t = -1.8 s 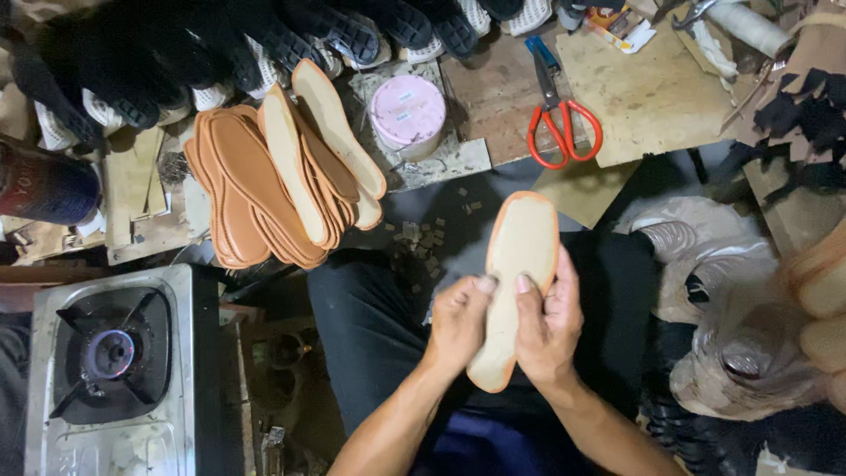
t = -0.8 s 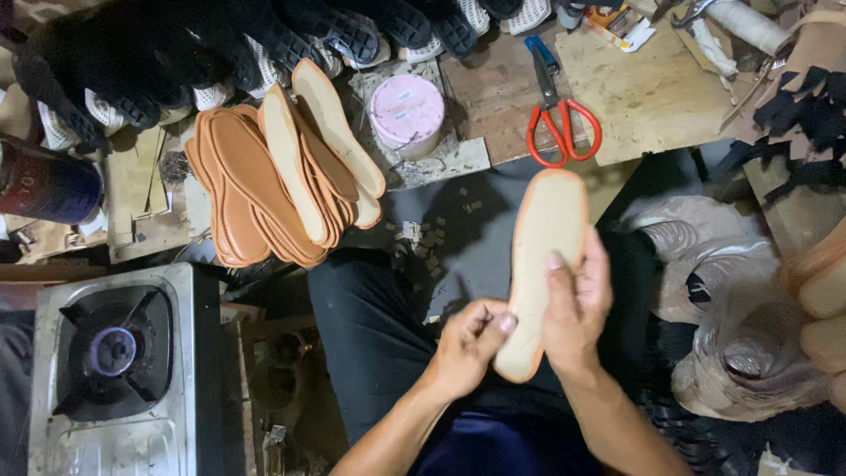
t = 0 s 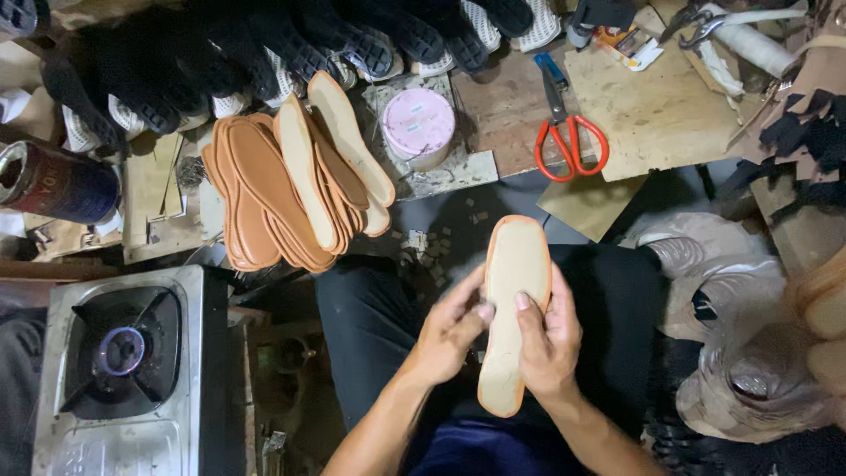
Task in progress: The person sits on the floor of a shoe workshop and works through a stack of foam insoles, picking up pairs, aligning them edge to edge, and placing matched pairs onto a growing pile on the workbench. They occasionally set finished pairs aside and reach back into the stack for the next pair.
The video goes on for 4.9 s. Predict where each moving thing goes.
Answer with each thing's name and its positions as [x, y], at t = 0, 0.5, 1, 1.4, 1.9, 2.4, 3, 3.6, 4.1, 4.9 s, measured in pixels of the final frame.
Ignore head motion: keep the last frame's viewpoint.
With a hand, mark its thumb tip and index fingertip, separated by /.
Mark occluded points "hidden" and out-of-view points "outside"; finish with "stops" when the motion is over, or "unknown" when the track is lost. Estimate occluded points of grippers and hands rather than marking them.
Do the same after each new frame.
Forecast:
beige insole with orange rim: [512, 315] [486, 342] [473, 347] [486, 340] [473, 308] [460, 304] [455, 294] [470, 300] [456, 263] [491, 289]
left hand: [487, 306]/[491, 274] [451, 262]/[473, 272] [450, 273]/[471, 279] [477, 295]/[487, 286] [461, 267]/[469, 255] [448, 272]/[451, 259] [447, 265]/[453, 252] [463, 276]/[469, 262] [466, 275]/[474, 263] [491, 304]/[507, 289]
right hand: [518, 303]/[528, 262] [488, 332]/[499, 288] [475, 337]/[485, 294] [514, 281]/[506, 303] [496, 341]/[495, 345] [485, 345]/[485, 307] [470, 366]/[466, 337] [497, 324]/[498, 301] [494, 332]/[495, 309] [506, 308]/[512, 314]

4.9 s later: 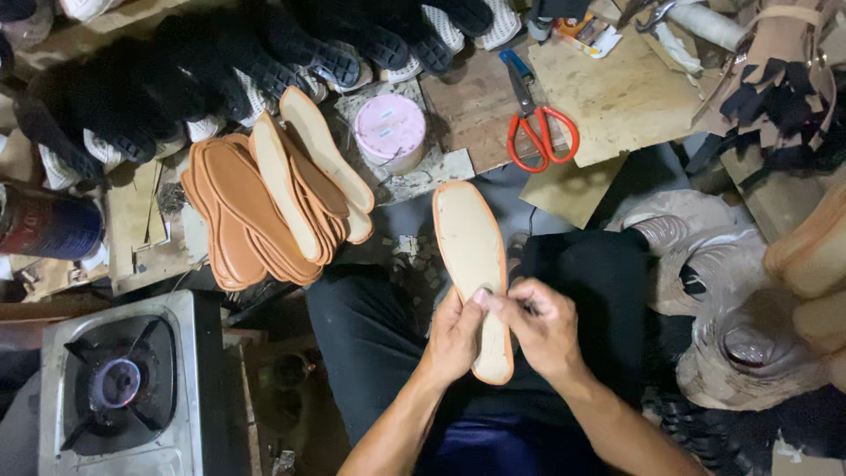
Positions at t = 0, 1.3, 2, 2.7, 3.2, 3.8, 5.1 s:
beige insole with orange rim: [478, 280] [429, 256] [414, 255] [416, 274] [414, 275] [429, 277] [464, 311]
left hand: [479, 295]/[494, 278] [429, 265]/[444, 257] [432, 274]/[427, 250] [410, 264]/[442, 254] [376, 271]/[438, 260] [408, 271]/[451, 247] [463, 290]/[459, 267]
right hand: [496, 297]/[502, 303] [477, 339]/[476, 296] [467, 336]/[472, 290] [461, 341]/[471, 297] [460, 343]/[468, 291] [481, 321]/[484, 313] [482, 341]/[481, 314]

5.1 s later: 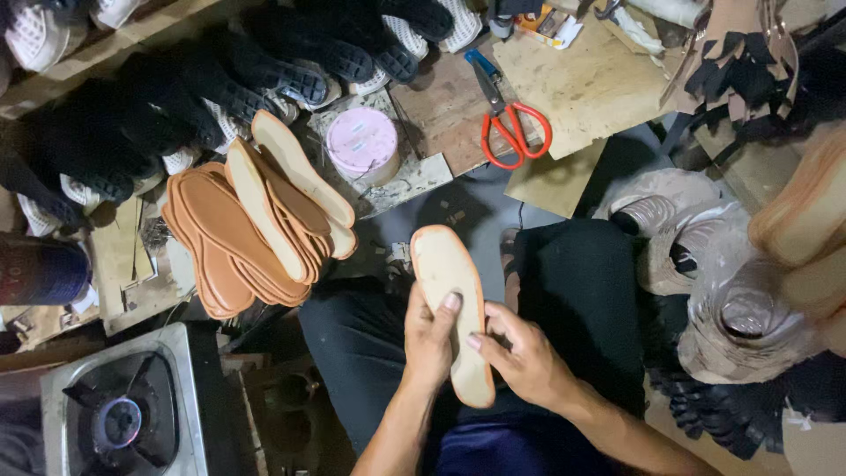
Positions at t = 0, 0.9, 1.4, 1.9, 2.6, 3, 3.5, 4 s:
beige insole with orange rim: [455, 313] [816, 291] outside outside hidden hidden hidden hidden
beige insole with orange rim: [303, 168] [303, 168] [303, 168] [303, 168] [303, 168] [303, 168] [255, 157] [314, 155]
left hand: [451, 293]/[446, 270] [438, 322]/[443, 327] [474, 342]/[480, 340] [476, 349]/[482, 343] [482, 324]/[486, 324] [472, 312]/[468, 312] [469, 317]/[471, 313] [430, 274]/[440, 261]
right hand: [475, 342]/[473, 314] [800, 336]/[844, 307] outside [842, 351]/outside [528, 271]/[526, 249] [309, 212]/[323, 164] [297, 200]/[278, 153] [367, 212]/[370, 161]

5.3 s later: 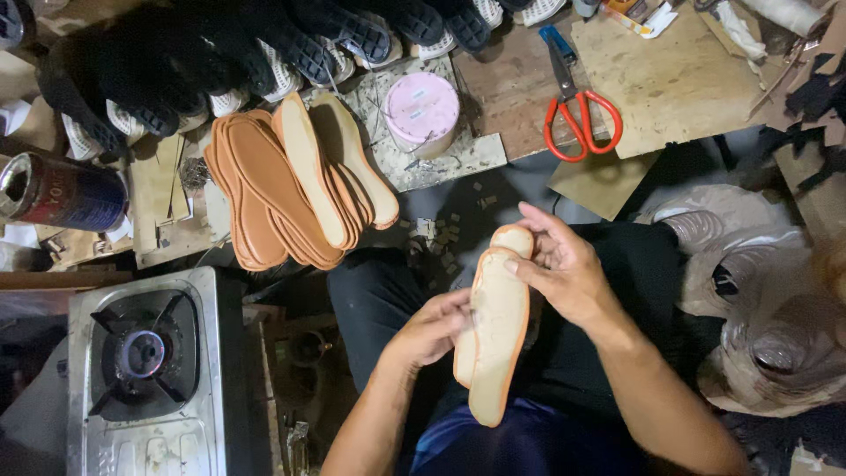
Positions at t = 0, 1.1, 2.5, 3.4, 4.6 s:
beige insole with orange rim: [497, 336] [519, 248] [517, 240] [481, 268] [528, 213]
beige insole with orange rim: [485, 304] [500, 228] [486, 220] [449, 246] [499, 194]
left hand: [463, 309]/[498, 293] [490, 288]/[483, 254] [502, 293]/[484, 249] [452, 213]/[466, 214] [506, 301]/[497, 263]
right hand: [513, 264]/[522, 208] [519, 264]/[523, 238] [521, 262]/[529, 228] [485, 295]/[489, 258] [531, 240]/[536, 203]

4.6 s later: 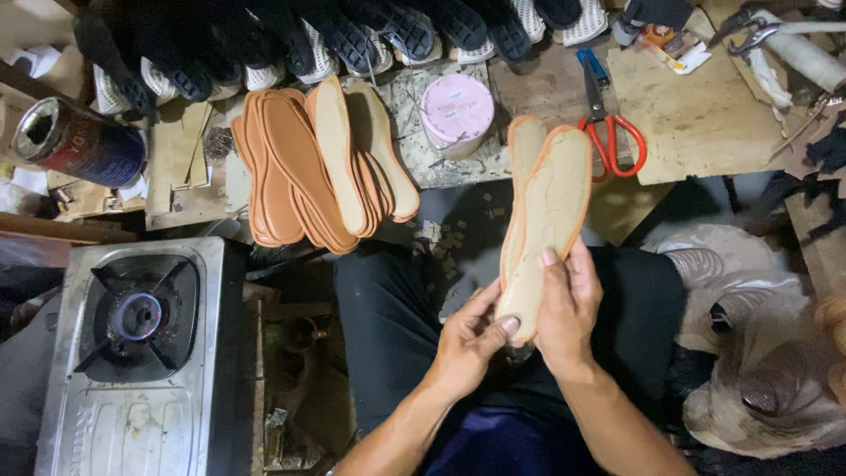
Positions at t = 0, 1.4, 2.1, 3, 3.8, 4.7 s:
beige insole with orange rim: [546, 231] [498, 366] [501, 368] [484, 345] [458, 282] [491, 269]
beige insole with orange rim: [520, 209] [471, 355] [479, 357] [466, 330] [445, 284] [468, 265]
left hand: [514, 316]/[508, 277] [497, 311]/[494, 272] [509, 327]/[509, 283] [477, 285]/[474, 256] [452, 258]/[452, 240] [489, 292]/[488, 259]
right hand: [546, 258]/[554, 223] [514, 294]/[511, 262] [532, 289]/[516, 275] [506, 308]/[502, 276] [499, 310]/[500, 301] [497, 305]/[512, 268]

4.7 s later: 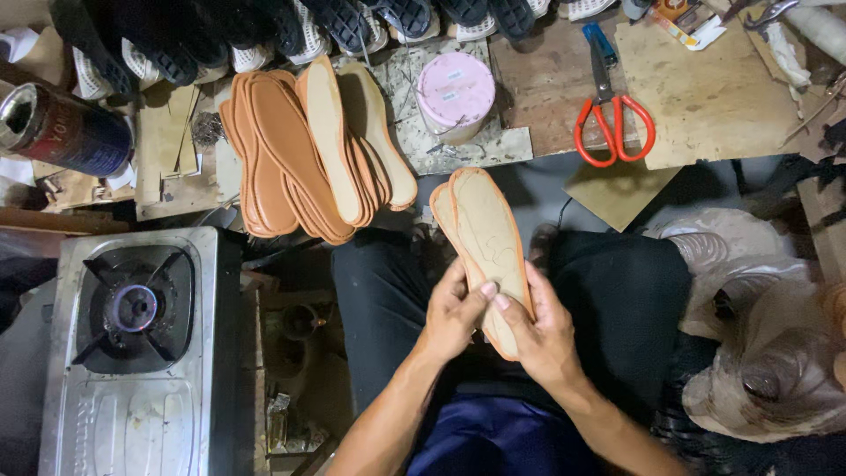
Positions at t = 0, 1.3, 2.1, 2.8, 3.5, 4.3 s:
beige insole with orange rim: [493, 262] [514, 256] [539, 292] outside stops
beige insole with orange rim: [469, 260] [497, 255] [532, 335] [649, 428] stops
left hand: [491, 285]/[490, 250] [449, 273]/[457, 277] [494, 316]/[496, 311] [581, 373]/[574, 326] [576, 345]/[585, 323] [578, 379]/[607, 371]
right hand: [499, 299]/[514, 260] [522, 300]/[533, 262] [572, 349]/[578, 336] outside [570, 348]/[559, 338] [576, 333]/[561, 349]

